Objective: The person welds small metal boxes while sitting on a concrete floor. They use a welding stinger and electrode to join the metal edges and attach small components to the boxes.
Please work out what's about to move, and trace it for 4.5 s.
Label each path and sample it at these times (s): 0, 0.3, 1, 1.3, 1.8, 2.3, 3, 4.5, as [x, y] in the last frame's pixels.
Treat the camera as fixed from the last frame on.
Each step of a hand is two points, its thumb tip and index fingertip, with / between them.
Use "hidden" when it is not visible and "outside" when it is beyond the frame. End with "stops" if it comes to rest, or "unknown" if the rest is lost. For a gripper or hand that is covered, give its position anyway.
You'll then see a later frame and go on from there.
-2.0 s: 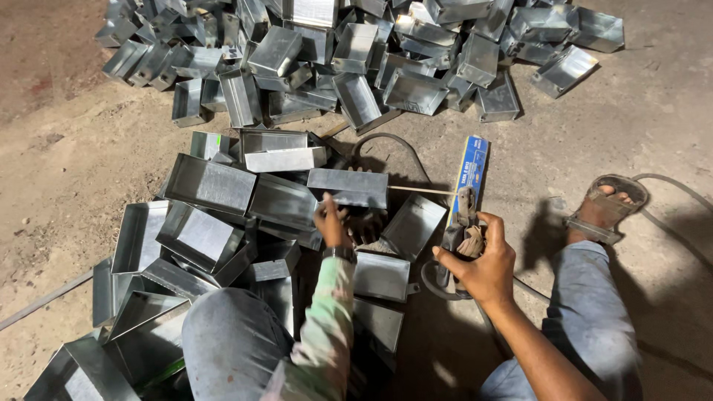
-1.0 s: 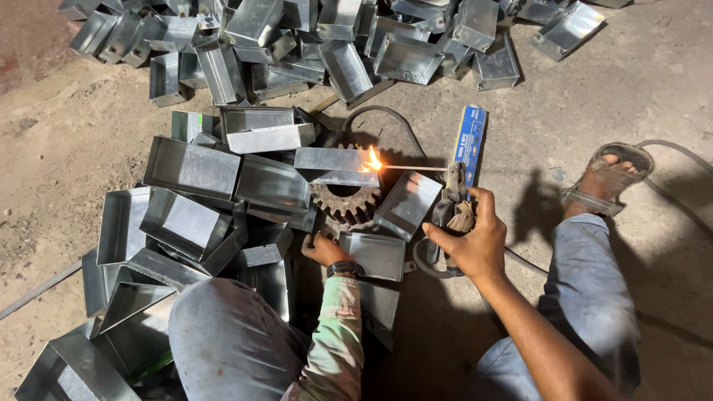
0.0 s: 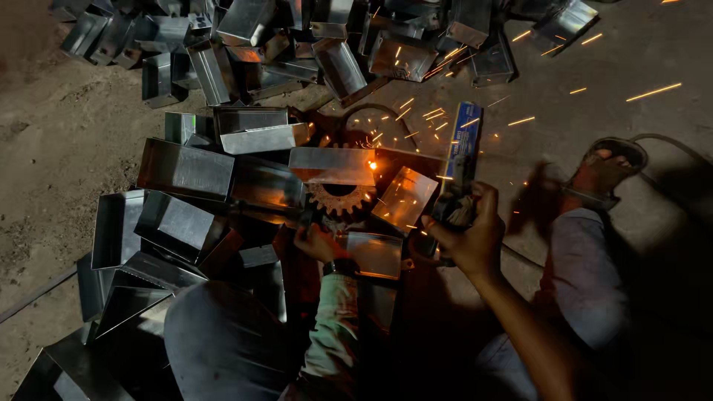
left hand: [312, 223]/[303, 225] [316, 164]/[312, 169] [335, 159]/[336, 157] [333, 160]/[336, 156] [292, 158]/[289, 152] [291, 160]/[288, 156] [331, 165]/[322, 149] [337, 181]/[335, 144]
right hand: [426, 217]/[468, 186] [428, 215]/[472, 187] [422, 222]/[463, 192] [420, 227]/[458, 195] [417, 228]/[455, 195] [419, 229]/[453, 195] [425, 221]/[465, 191] [434, 214]/[462, 201]

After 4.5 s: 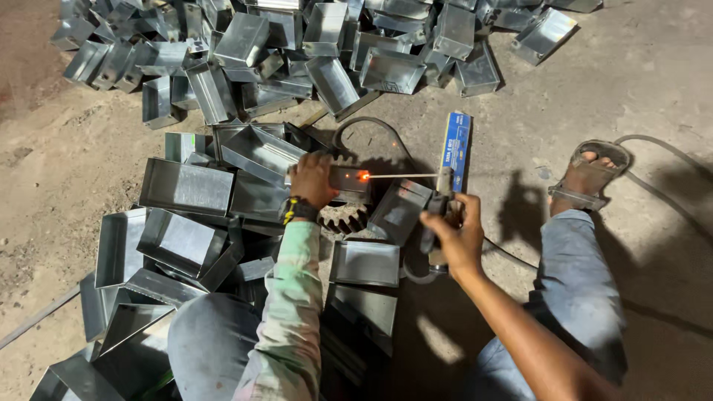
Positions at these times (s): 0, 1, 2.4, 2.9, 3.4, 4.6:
welding stinger with electrode: [439, 207] [441, 199] [429, 197] [447, 201] [430, 192] [431, 195]
small galvanized metal box: [331, 178] [333, 195] [323, 175] stops
left hand: [334, 191]/[329, 156] [349, 201]/[346, 196] [279, 217]/[269, 219] [278, 218]/[270, 219] [282, 216]/[270, 218] [284, 219]/[273, 223]
right hand: [427, 217]/[454, 204] [424, 219]/[457, 190] [411, 214]/[440, 179] [439, 197]/[457, 185] [416, 209]/[444, 178] [415, 213]/[442, 179]

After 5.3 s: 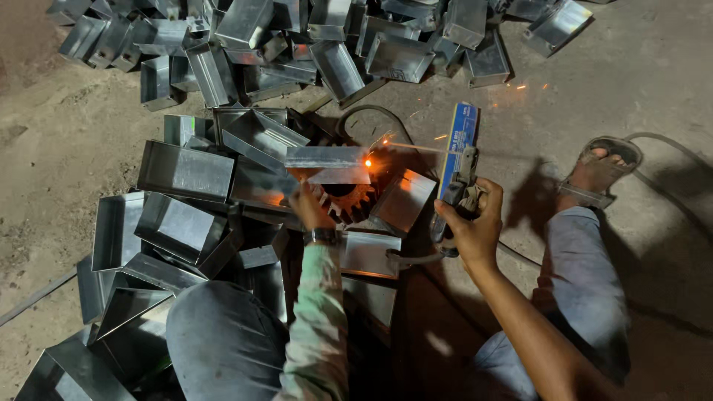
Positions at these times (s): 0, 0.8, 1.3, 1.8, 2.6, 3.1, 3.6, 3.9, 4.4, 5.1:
welding stinger with electrode: [458, 192] [452, 192] [435, 199] [432, 199] [433, 199] [438, 196] [472, 179] [495, 172] [497, 191] [491, 190]
small galvanized metal box: [328, 164] [336, 167] [324, 176] [324, 176] [324, 176] [324, 176] [345, 170] [359, 200] outside hidden
left hand: [306, 183]/[303, 187] [343, 161]/[339, 157] [271, 187]/[270, 184] [266, 189]/[267, 186] [269, 190]/[269, 188] [278, 186]/[277, 185] [347, 179]/[343, 164] [348, 204]/[350, 195] [308, 71]/[286, 53] [394, 230]/[380, 234]
right hand: [438, 203]/[474, 182] [430, 209]/[468, 186] [414, 217]/[450, 191] [415, 217]/[445, 190] [414, 219]/[440, 188] [418, 209]/[453, 184] [448, 191]/[488, 176] [471, 180]/[513, 166] [475, 196]/[517, 185] [469, 198]/[507, 183]

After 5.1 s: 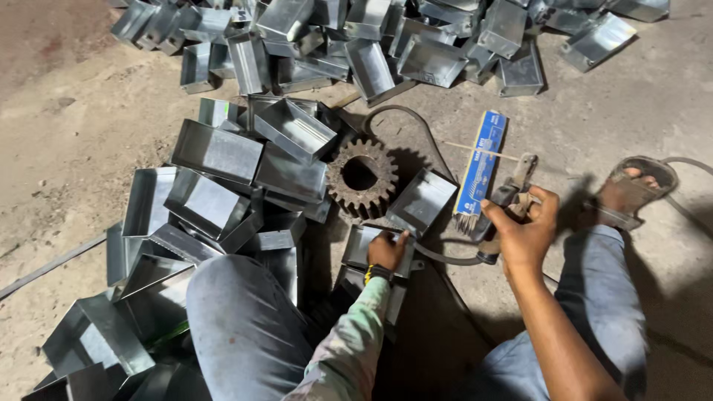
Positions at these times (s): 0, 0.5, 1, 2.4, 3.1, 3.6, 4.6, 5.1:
welding stinger with electrode: [509, 197] [528, 197] [486, 208] [448, 206] [449, 205] [451, 201] [462, 203] [461, 205]
small galvanized metal box: [421, 203] [410, 203] [343, 176] [347, 168] [347, 168] [347, 168] [366, 171] [365, 175]
left hand: [406, 234]/[391, 237] [419, 234]/[412, 230] [376, 178]/[378, 177] [310, 222]/[303, 222] [313, 221]/[307, 219] [313, 216]/[309, 216] [373, 167]/[372, 163] [352, 163]/[350, 155]
right hand: [485, 203]/[526, 190] [507, 202]/[551, 190] [468, 213]/[504, 198] [431, 217]/[460, 195] [432, 219]/[461, 194] [431, 213]/[462, 190] [439, 217]/[477, 201] [438, 219]/[474, 200]

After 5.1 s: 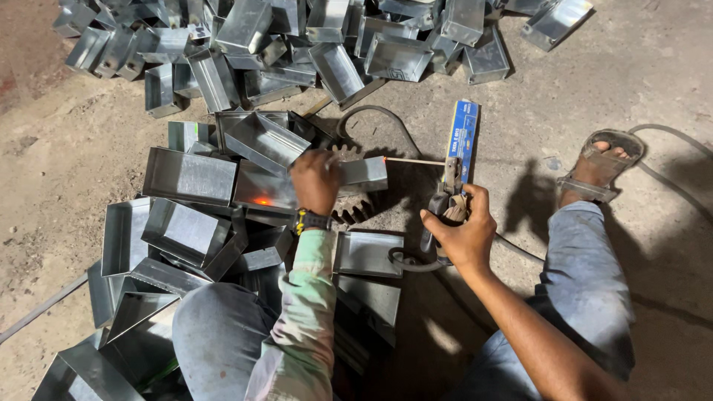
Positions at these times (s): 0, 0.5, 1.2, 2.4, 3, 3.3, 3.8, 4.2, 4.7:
welding stinger with electrode: [447, 197] [441, 200] [441, 201] [442, 197] [435, 201] [435, 203] [432, 206] [431, 205] [447, 199]
small galvanized metal box: [348, 175] [343, 180] [343, 180] [339, 197] [333, 172] stops
left hand: [334, 164]/[331, 156] [295, 155]/[291, 154] [301, 153]/[297, 152] [326, 176]/[334, 183] [324, 167]/[324, 170] [284, 191]/[281, 195] [275, 198]/[269, 203] [282, 198]/[274, 201] [326, 160]/[309, 151]
right hand: [425, 213]/[460, 191] [423, 216]/[455, 193] [426, 216]/[455, 190] [421, 210]/[456, 191] [416, 217]/[448, 192] [415, 220]/[447, 193] [413, 224]/[441, 195] [412, 224]/[438, 196] [426, 212]/[460, 190]

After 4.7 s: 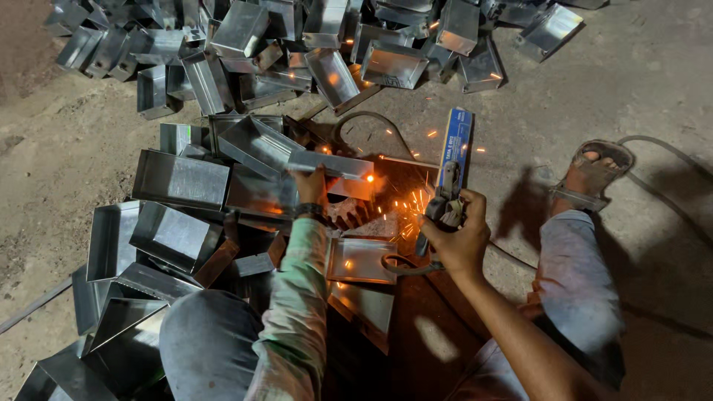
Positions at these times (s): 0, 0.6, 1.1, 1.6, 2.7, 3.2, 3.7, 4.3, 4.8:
welding stinger with electrode: [443, 204] [433, 209] [425, 212] [426, 209] [482, 196] [512, 206] [485, 190] [503, 189] [506, 176]
small galvanized metal box: [331, 174] [333, 184] [330, 189] [330, 189] [353, 184] outside outside hidden hidden
small galvanized metal box with tab: [362, 260] [362, 260] [362, 260] [362, 260] [362, 260] [362, 260] [372, 288] [377, 271] [365, 265]
left hand: [321, 163]/[305, 154] [337, 170]/[337, 168] [271, 167]/[269, 166] [270, 171]/[267, 172] [342, 197]/[341, 175] outside [399, 298]/[395, 283] [402, 279]/[385, 278] [410, 269]/[401, 266]
right hand: [423, 217]/[457, 195] [415, 224]/[452, 200] [405, 225]/[438, 199] [412, 229]/[437, 202] [480, 179]/[481, 179] [515, 187]/[524, 184] [472, 184]/[493, 186] [492, 181]/[510, 177] [491, 175]/[507, 173]

